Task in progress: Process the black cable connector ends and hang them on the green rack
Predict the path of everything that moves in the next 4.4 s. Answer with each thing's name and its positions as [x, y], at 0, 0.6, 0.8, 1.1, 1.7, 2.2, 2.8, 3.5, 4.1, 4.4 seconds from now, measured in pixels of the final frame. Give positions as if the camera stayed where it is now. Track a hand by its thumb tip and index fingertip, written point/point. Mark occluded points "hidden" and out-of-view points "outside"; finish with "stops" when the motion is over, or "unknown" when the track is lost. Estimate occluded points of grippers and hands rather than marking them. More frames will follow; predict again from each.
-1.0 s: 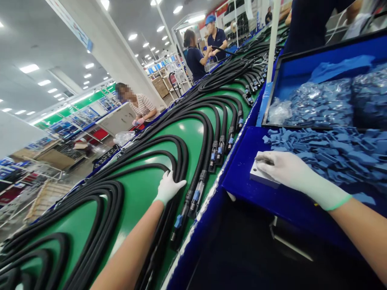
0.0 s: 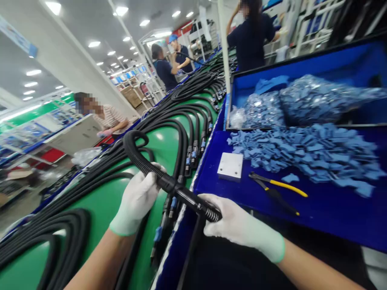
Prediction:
black corrugated hose: [130, 143] [167, 153] [167, 153] [165, 151] [167, 149] [171, 150] [175, 152] [179, 151] stops
yellow-handled cutting pliers: [272, 187] [272, 183] [268, 183] [265, 182] [246, 184] [246, 188] [245, 183] [271, 184] stops
left hand: [158, 171]/[163, 170] [227, 205]/[231, 200] [228, 193]/[232, 188] [227, 176]/[225, 169] [229, 176]/[231, 169] [235, 164]/[241, 166] [239, 167]/[244, 163] [243, 174]/[250, 166] [245, 197]/[254, 172] [246, 200]/[246, 185]
right hand: [210, 233]/[198, 201] [271, 206]/[276, 205] [280, 195]/[280, 194] [273, 192]/[269, 191] [256, 196]/[237, 187] [263, 200]/[259, 202] [253, 192]/[255, 194] [261, 193]/[256, 181] [256, 211]/[245, 174] [258, 206]/[253, 180]

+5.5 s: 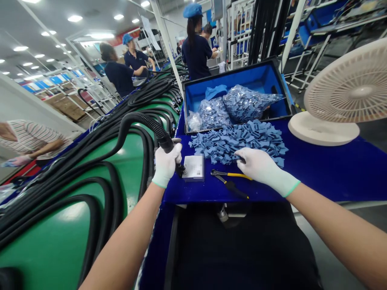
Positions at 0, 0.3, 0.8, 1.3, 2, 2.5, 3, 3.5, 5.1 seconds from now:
black corrugated hose: [130, 118] [122, 114] [123, 115] [145, 143] stops
black corrugated hose: [113, 173] [113, 173] [113, 173] [107, 184] [52, 171] [90, 173] [77, 174] [84, 169] [114, 161]
yellow-handled cutting pliers: [229, 180] [229, 180] [229, 180] [229, 180] [229, 180] [229, 180] [217, 181] [195, 185] hidden
small blue plastic clip: [239, 157] [198, 161] [180, 161] [148, 201] hidden hidden hidden hidden hidden
left hand: [181, 144]/[180, 141] [183, 145]/[180, 142] [175, 146]/[174, 145] [113, 232]/[112, 229] [104, 188]/[111, 187] [189, 223]/[194, 224] [170, 190]/[171, 182] [175, 186]/[177, 179] [190, 170]/[190, 163]
right hand: [239, 161]/[236, 158] [201, 165]/[197, 165] [180, 168]/[187, 169] [186, 168]/[186, 170] [161, 275]/[145, 225] [212, 219]/[207, 216] [223, 192]/[210, 189] [201, 196]/[182, 181] unknown

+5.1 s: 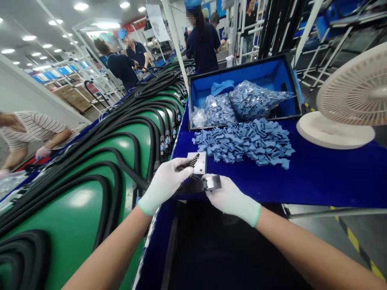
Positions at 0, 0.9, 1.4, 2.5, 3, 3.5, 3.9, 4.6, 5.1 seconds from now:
black corrugated hose: [118, 155] [119, 161] [119, 159] [108, 102] [125, 106] [132, 106] [124, 150] [138, 140] [138, 140]
black corrugated hose: [117, 173] [117, 173] [117, 173] [117, 173] [117, 173] [117, 173] [117, 173] [71, 166] [113, 161]
small blue plastic clip: hidden hidden hidden [243, 156] [205, 158] [184, 157] [108, 239] [127, 199] hidden
left hand: [193, 167]/[194, 160] [198, 191]/[207, 180] [201, 195]/[202, 163] [182, 137]/[180, 134] [187, 142]/[186, 138] [183, 142]/[184, 142] [111, 209]/[116, 207] unknown

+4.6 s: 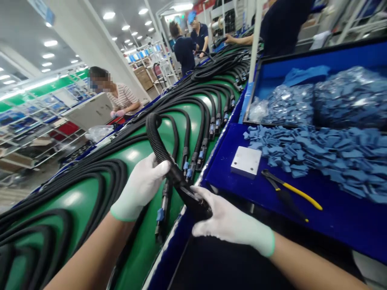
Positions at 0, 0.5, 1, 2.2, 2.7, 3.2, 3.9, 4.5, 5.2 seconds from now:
black corrugated hose: [152, 125] [176, 131] [171, 133] [179, 133] [181, 133] [186, 133] [182, 133] [185, 102] [192, 87]
yellow-handled cutting pliers: [283, 189] [281, 181] [266, 179] [268, 177] [281, 183] [293, 188] stops
right hand: [200, 229]/[193, 187] [279, 199]/[279, 183] [282, 196]/[267, 184] [278, 187]/[270, 181] unknown

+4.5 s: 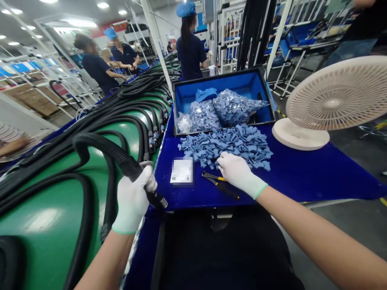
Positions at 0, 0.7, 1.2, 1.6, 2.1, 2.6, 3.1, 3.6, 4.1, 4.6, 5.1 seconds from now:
black corrugated hose: [85, 140] [96, 120] [107, 119] [112, 122] [80, 169] [102, 162] stops
black corrugated hose: [86, 187] [86, 187] [86, 187] [86, 187] [50, 211] [22, 229] [95, 185] [71, 186] [70, 186] [69, 189] [87, 182]
yellow-handled cutting pliers: [219, 182] [219, 182] [219, 182] [219, 182] [219, 182] [219, 182] [219, 182] [217, 178] [194, 191] [198, 191] [198, 190]
small blue plastic clip: [219, 161] [214, 165] [176, 164] [167, 166] [84, 262] [99, 251] stops
left hand: [152, 167]/[151, 164] [166, 146]/[163, 143] [172, 149]/[171, 146] [164, 149]/[165, 149] [77, 243]/[77, 237] outside/[36, 286] [167, 229]/[178, 219] [174, 192]/[174, 183] [173, 187]/[174, 178] [179, 175]/[185, 165] [186, 174]/[190, 163]
right hand: [222, 164]/[221, 165] [209, 169]/[210, 163] [177, 168]/[183, 172] [166, 173]/[175, 173] [171, 169]/[173, 172] [155, 210]/[152, 205] [195, 253]/[185, 243] [222, 188]/[223, 187] [196, 209]/[175, 196] [200, 202]/[199, 201] [199, 198]/[202, 198]

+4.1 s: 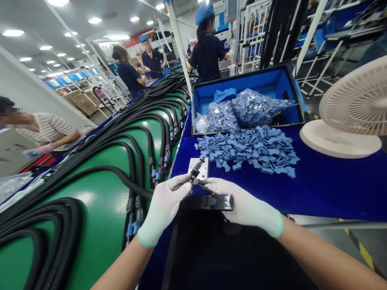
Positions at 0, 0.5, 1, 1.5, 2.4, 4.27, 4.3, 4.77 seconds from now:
black corrugated hose: [116, 171] [118, 171] [125, 169] [123, 169] [122, 175] [126, 123] [122, 121] [107, 168]
yellow-handled cutting pliers: [209, 189] [212, 190] [212, 190] [224, 187] [241, 184] stops
small blue plastic clip: hidden hidden hidden hidden hidden [184, 162] [183, 164] [113, 259]
left hand: [191, 183]/[192, 175] [197, 172]/[202, 163] [203, 172]/[207, 162] [204, 174]/[202, 162] [214, 200]/[215, 172] [184, 146]/[184, 146] [177, 147]/[179, 147] [117, 227]/[115, 220]
right hand: [212, 205]/[194, 191] [216, 200]/[214, 198] [214, 196]/[217, 197] [231, 200]/[224, 180] [221, 206]/[215, 183] [185, 170]/[192, 171] [186, 170]/[192, 170] [189, 170]/[189, 171]

